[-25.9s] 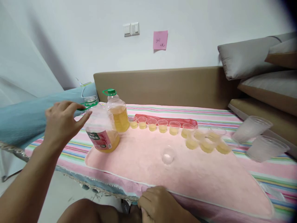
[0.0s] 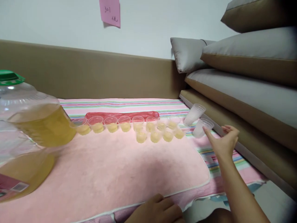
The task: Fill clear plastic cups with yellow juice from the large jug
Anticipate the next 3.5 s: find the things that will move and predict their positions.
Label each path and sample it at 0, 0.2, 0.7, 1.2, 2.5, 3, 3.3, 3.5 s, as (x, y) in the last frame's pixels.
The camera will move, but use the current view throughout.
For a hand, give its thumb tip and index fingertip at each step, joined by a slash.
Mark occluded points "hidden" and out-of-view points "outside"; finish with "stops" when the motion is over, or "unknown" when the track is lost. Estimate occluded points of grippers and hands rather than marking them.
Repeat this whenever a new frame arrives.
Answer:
stack of clear plastic cups: (202, 128) (202, 128) (203, 126) (215, 126) (125, 155) stops
left hand: outside outside outside outside (127, 166)/(112, 145) stops
right hand: (205, 127)/(225, 126) (200, 129)/(219, 127) (196, 129)/(214, 127) (207, 127)/(232, 125) (131, 162)/(134, 150) (131, 163)/(133, 153) stops

